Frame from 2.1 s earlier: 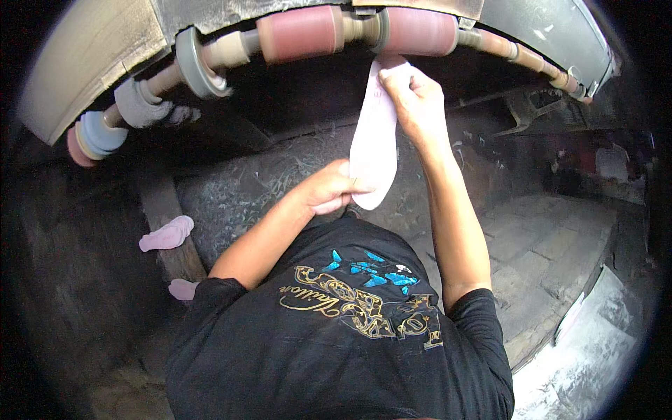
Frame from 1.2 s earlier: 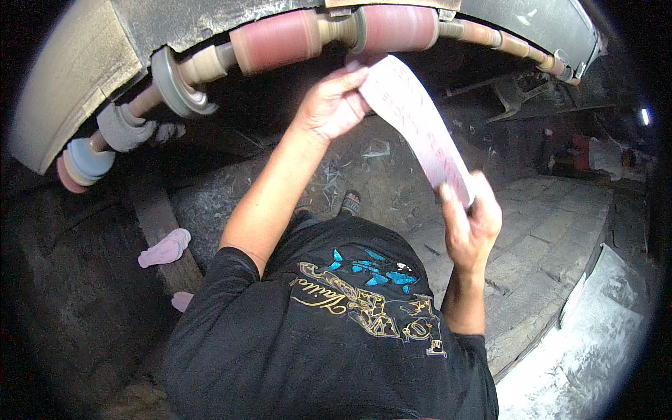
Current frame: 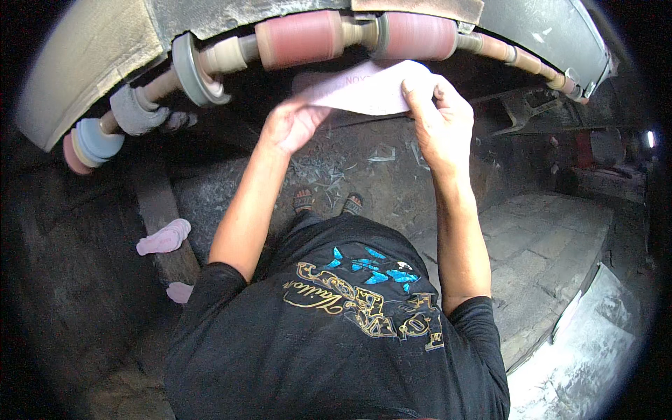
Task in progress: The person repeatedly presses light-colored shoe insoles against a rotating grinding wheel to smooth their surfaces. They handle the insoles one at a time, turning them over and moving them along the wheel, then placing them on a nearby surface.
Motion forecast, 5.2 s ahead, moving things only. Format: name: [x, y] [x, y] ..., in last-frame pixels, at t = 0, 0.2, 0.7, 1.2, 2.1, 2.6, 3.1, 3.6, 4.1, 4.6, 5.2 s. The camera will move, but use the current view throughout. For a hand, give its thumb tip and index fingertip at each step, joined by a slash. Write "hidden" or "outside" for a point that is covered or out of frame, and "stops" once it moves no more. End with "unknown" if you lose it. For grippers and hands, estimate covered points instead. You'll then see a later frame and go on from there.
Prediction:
pale pink shoe insole: [365, 88] [394, 90] [404, 162] [211, 263] [160, 244] stops
blue and pink shoe insole: hidden hidden hidden hidden hidden [564, 317] [561, 317] [562, 239] [385, 145] [402, 98] [433, 163]
left hand: [306, 94]/[320, 80] [328, 65]/[342, 50] [366, 179]/[367, 166] [226, 263]/[225, 262] [223, 262]/[224, 263] outside/[265, 403] outside [472, 237]/[463, 222] [324, 147]/[330, 134] [337, 77]/[350, 68] [430, 107]/[445, 103]
right hand: [408, 85]/[406, 83] [434, 108]/[433, 105] [455, 137]/[449, 133] [385, 201]/[387, 196] [379, 208]/[387, 204] [550, 219]/[554, 220] [567, 310]/[566, 319] [553, 235]/[555, 218] [432, 149]/[428, 145] [433, 110]/[435, 110] [400, 223]/[408, 218]

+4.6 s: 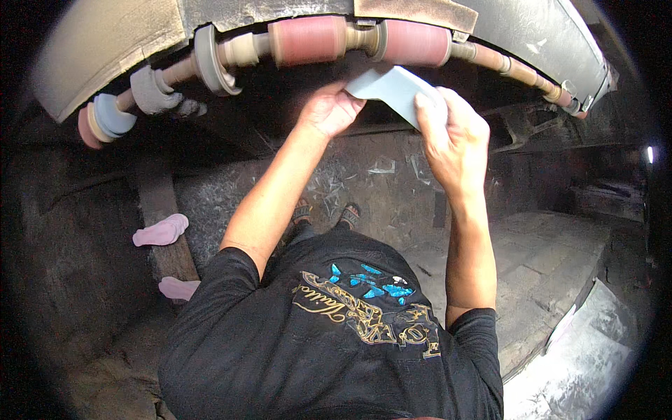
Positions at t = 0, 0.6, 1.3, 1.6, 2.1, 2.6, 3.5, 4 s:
blue and pink shoe insole: [397, 90] [424, 148] [366, 126] [362, 96] [416, 96] [388, 154] [343, 92] [424, 120]
left hand: [341, 76]/[354, 69] [422, 99]/[437, 97] [338, 171]/[349, 160] [317, 107]/[328, 99] [353, 66]/[368, 53] [398, 110]/[409, 105] [298, 110]/[313, 101] [363, 81]/[390, 75]
right hand: [423, 98]/[426, 100] [394, 212]/[402, 209] [388, 85]/[390, 91] [392, 86]/[392, 89] [439, 119]/[442, 113] [394, 170]/[401, 163] [373, 81]/[375, 85] [482, 175]/[485, 166]

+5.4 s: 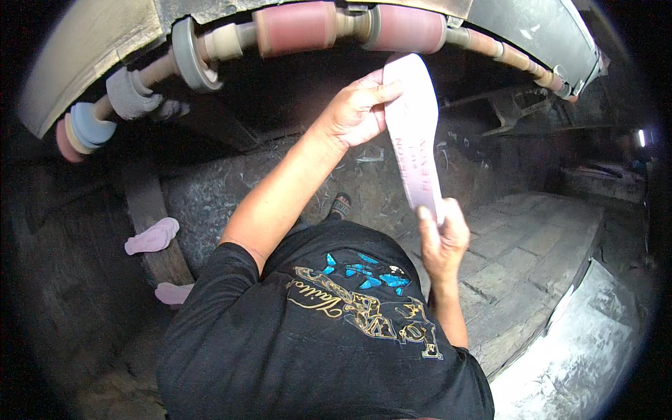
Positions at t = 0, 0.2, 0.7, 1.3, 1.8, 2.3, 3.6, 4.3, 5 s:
blue and pink shoe insole: [415, 136] [396, 140] [357, 117] [395, 88] [391, 107] [428, 127] [358, 74] [323, 161] [158, 318]
left hand: [397, 86]/[414, 73] [406, 106]/[410, 92] [335, 176]/[343, 164] [326, 66]/[344, 55] [336, 73]/[350, 66] [369, 70]/[388, 60] [296, 62]/[307, 54] [327, 166]/[329, 154] [185, 296]/[186, 299]
right hand: [425, 206]/[428, 200] [403, 148]/[408, 138] [375, 69]/[374, 75] [427, 121]/[430, 122] [424, 137]/[425, 127] [450, 180]/[453, 176] [391, 76]/[386, 80] [371, 173]/[368, 175] [330, 185]/[334, 181]

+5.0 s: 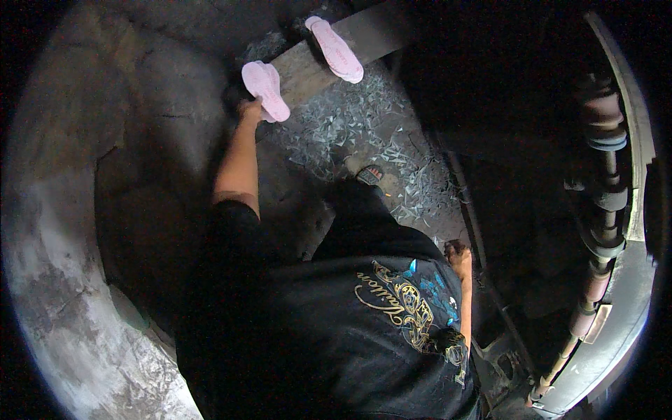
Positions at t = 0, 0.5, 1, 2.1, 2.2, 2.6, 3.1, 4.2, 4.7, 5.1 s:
blue and pink shoe insole: [265, 90] [295, 106] stops
blue and pink shoe insole: hidden hidden outside [501, 345] [514, 335] [553, 320] [564, 324] [536, 289] [568, 295] [538, 323]
left hand: [263, 100]/[257, 102] [360, 177]/[354, 172] [425, 165]/[424, 159] [505, 300]/[512, 290] [524, 294]/[528, 287] [541, 238]/[543, 241] [568, 257]/[571, 262] [494, 278]/[495, 277] [544, 230]/[547, 236] [558, 280]/[558, 287]
right hand: [449, 246]/[450, 246] [483, 338]/[488, 342] outside [488, 386]/[491, 375] [504, 350]/[501, 337] [540, 314]/[537, 308] [557, 331]/[557, 327] [561, 287]/[553, 288] [559, 305]/[554, 303] [517, 353]/[520, 354]

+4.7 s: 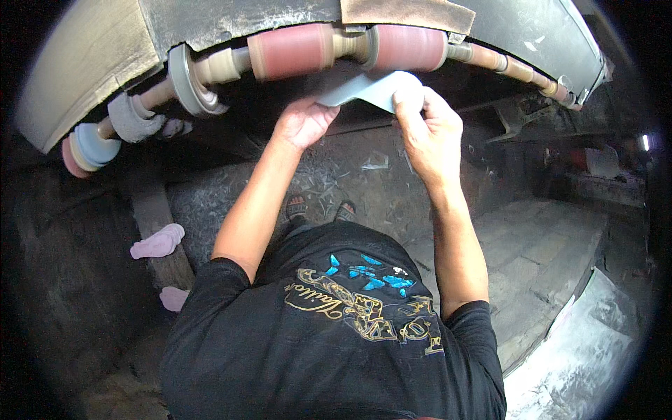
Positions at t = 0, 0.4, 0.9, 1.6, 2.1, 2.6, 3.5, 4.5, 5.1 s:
blue and pink shoe insole: [368, 89] [423, 134] [397, 156] [353, 115] [390, 99] [374, 134] [425, 149] [342, 101] [420, 132]
left hand: [314, 93]/[329, 84] [370, 85]/[391, 79] [403, 118]/[412, 108] [312, 140]/[323, 127] [330, 62]/[338, 51] [328, 103]/[349, 94] [397, 94]/[413, 88] [288, 105]/[303, 93] [362, 81]/[382, 71]
right hand: [399, 95]/[399, 100] [448, 190]/[452, 186] [405, 139]/[406, 132] [378, 97]/[379, 105] [406, 118]/[407, 109] [421, 169]/[416, 141] [434, 207]/[435, 201] [382, 88]/[377, 92] [451, 176]/[455, 175]

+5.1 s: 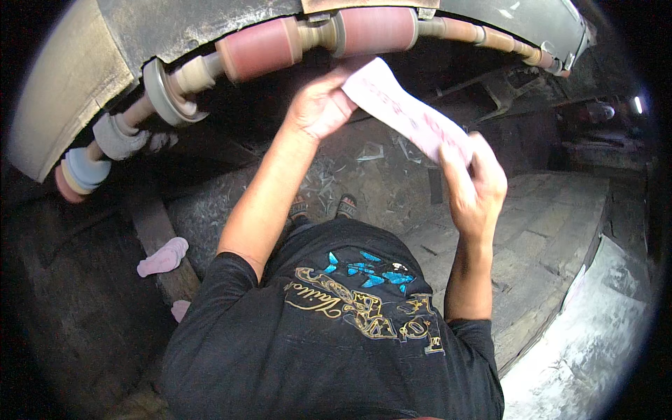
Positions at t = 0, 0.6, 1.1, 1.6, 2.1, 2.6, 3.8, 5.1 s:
blue and pink shoe insole: [407, 112] [354, 143] [324, 107] [400, 93] [330, 207] [216, 286] hidden [173, 281]
light blue shoe insole: [575, 289] [575, 289] [575, 289] [575, 289] hidden hidden [571, 271] [378, 114]
left hand: [342, 69]/[362, 58] [354, 129]/[365, 120] [293, 145]/[302, 132] [327, 69]/[342, 53] [330, 207]/[314, 187] [229, 282]/[229, 293] [253, 183]/[251, 186] [311, 92]/[323, 87]
right hand: [445, 153]/[449, 152] [360, 92]/[359, 94] [356, 82]/[355, 84] [430, 129]/[431, 125] [378, 153]/[375, 153] [365, 197]/[364, 194] [584, 255]/[586, 262] [393, 120]/[391, 117]

